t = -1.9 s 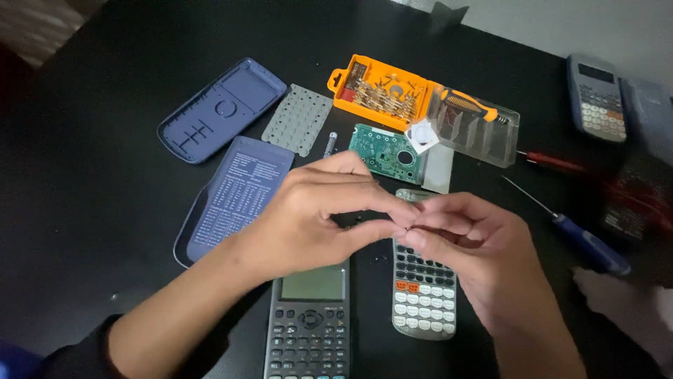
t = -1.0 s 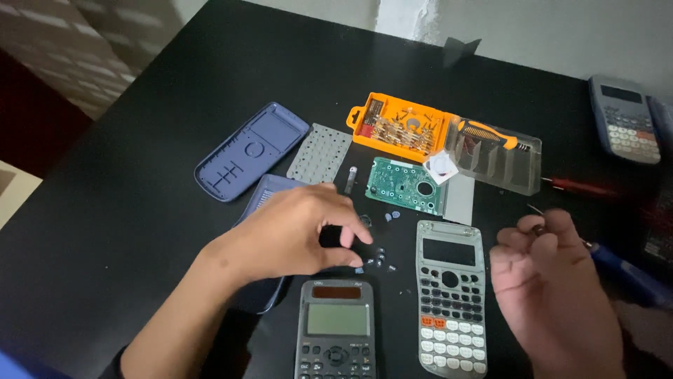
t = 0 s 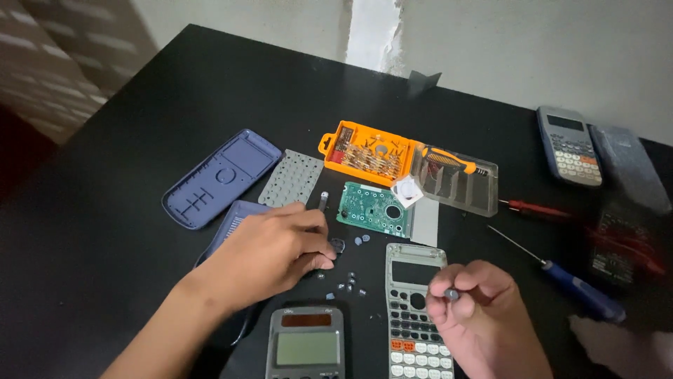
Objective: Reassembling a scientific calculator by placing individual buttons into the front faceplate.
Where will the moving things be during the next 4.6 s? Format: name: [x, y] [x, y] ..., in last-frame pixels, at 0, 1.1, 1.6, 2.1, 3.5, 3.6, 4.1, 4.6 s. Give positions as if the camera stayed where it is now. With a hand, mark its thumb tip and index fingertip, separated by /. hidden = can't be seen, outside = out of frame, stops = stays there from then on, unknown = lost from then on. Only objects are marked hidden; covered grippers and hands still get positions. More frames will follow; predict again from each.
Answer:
small dark calculator button: [452, 294] [435, 333] [425, 335] [425, 327] [426, 325] [426, 325] hidden hidden
left hand: [325, 262]/[327, 262] [336, 259]/[344, 257] stops
right hand: [459, 300]/[461, 280] [446, 335]/[432, 315] [434, 338]/[426, 314] [430, 329]/[425, 308] [428, 327]/[429, 309] [442, 323]/[439, 304] [447, 347]/[414, 321] [439, 352]/[417, 324]

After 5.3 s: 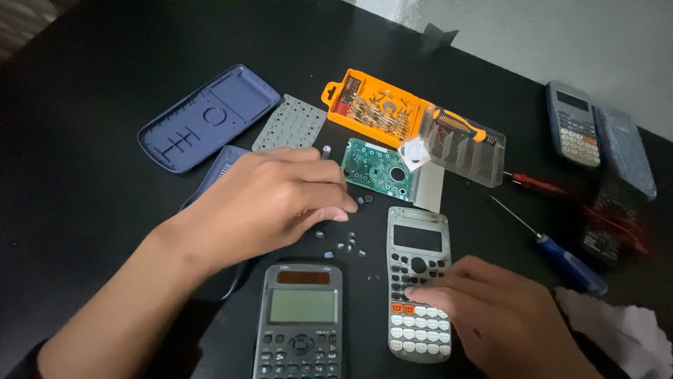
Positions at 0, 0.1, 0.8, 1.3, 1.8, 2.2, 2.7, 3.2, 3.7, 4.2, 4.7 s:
left hand: [343, 215]/[349, 209] [343, 215]/[348, 209] [343, 217]/[348, 212] [341, 214]/[345, 212] [340, 215]/[348, 216] [341, 218]/[348, 215] [342, 219]/[348, 215] [341, 218]/[349, 215] [347, 221]/[353, 217] [407, 284]/[422, 282] [407, 281]/[423, 283]
right hand: [439, 325]/[410, 293] [438, 328]/[410, 295] [429, 324]/[407, 304] [440, 325]/[415, 306] [430, 306]/[433, 292] [423, 300]/[429, 286] [423, 299]/[431, 281] [420, 300]/[429, 280] [423, 295]/[435, 281] [415, 291]/[421, 273] [404, 290]/[412, 272]

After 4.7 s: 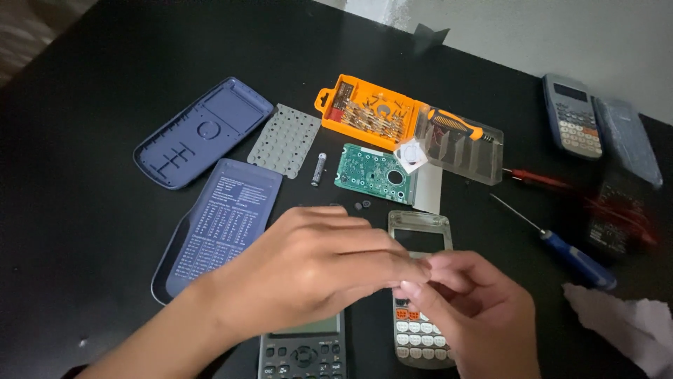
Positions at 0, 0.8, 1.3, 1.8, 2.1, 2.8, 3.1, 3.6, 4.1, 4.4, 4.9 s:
small dark calculator button: hidden [429, 313] [463, 295] [434, 295] [434, 297] [437, 300] [437, 300] [437, 300] [437, 300] [437, 300] hidden
left hand: [402, 276]/[417, 277] [407, 294]/[414, 243] [395, 253]/[403, 224] [390, 241]/[395, 210] [389, 245]/[396, 209] [375, 227]/[387, 201] [368, 221]/[382, 196] [368, 222]/[379, 201] [332, 241]/[359, 230] [331, 252]/[358, 239] [332, 240]/[358, 233]
right hand: [405, 286]/[411, 268] [430, 312]/[435, 275] [475, 307]/[462, 276] [446, 307]/[436, 278] [443, 308]/[432, 279] [471, 308]/[461, 279] [456, 324]/[449, 286] [443, 336]/[439, 294] [457, 320]/[450, 281] [447, 291]/[442, 255] [367, 277]/[363, 231]

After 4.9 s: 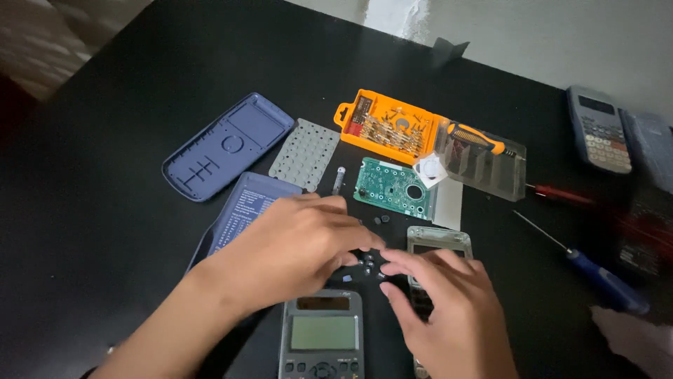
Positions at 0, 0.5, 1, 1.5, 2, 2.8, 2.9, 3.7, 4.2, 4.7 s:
small dark calculator button: [381, 275] [397, 302] [411, 325] [387, 322] [384, 323] [509, 302] [510, 304] [499, 298] [492, 299] [466, 295]
left hand: [353, 255]/[379, 248] [356, 269]/[394, 232] [368, 274]/[399, 249] [370, 271]/[403, 257] [374, 272]/[406, 237] [353, 258]/[395, 244] [350, 256]/[395, 245] [333, 248]/[390, 250] [348, 254]/[386, 253] [341, 255]/[384, 251]
right hand: [387, 292]/[383, 245] [433, 284]/[432, 267] [423, 346]/[419, 301] [394, 336]/[388, 302] [414, 319]/[411, 285] [506, 309]/[535, 273] [509, 315]/[535, 279] [500, 308]/[532, 270] [505, 310]/[528, 282] [471, 302]/[476, 279]

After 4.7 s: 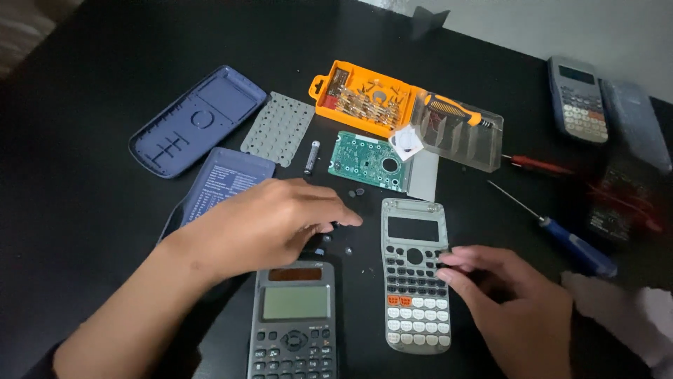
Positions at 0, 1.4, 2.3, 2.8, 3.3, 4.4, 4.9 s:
small dark calculator button: [441, 265] [446, 258] [452, 259] [451, 262] [406, 262] [485, 260] [478, 256]
left hand: [316, 229]/[358, 224] [303, 218]/[344, 214] [309, 221]/[341, 211] [306, 231]/[337, 220] [360, 250]/[381, 216] [335, 223]/[358, 214] [330, 245]/[354, 241]
right hand: [446, 272]/[451, 250] [447, 264]/[457, 248] [468, 280]/[465, 255] [454, 264]/[465, 246] [410, 270]/[419, 244] [488, 269]/[499, 243] [481, 265]/[480, 243]

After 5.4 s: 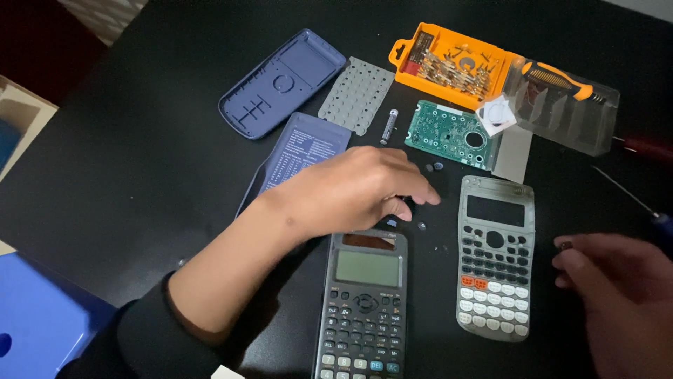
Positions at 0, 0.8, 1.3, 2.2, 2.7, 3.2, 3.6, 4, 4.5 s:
small dark calculator button: [565, 246] [558, 247] [557, 246] [555, 247] [540, 248] [507, 255] [508, 255] [495, 256] [490, 256]
left hand: [407, 212]/[431, 203] [399, 207]/[423, 192] [392, 204]/[428, 193] [408, 203]/[431, 200] [395, 200]/[433, 206] [396, 196]/[433, 204] [401, 194]/[437, 199] [395, 199]/[435, 201] [393, 195]/[434, 202]
right hand: [574, 253]/[568, 233] [561, 253]/[566, 233] [561, 254]/[567, 235] [557, 254]/[560, 232] [546, 258]/[553, 240] [502, 256]/[506, 244] [511, 261]/[516, 243] [497, 263]/[500, 240] [497, 262]/[499, 240]

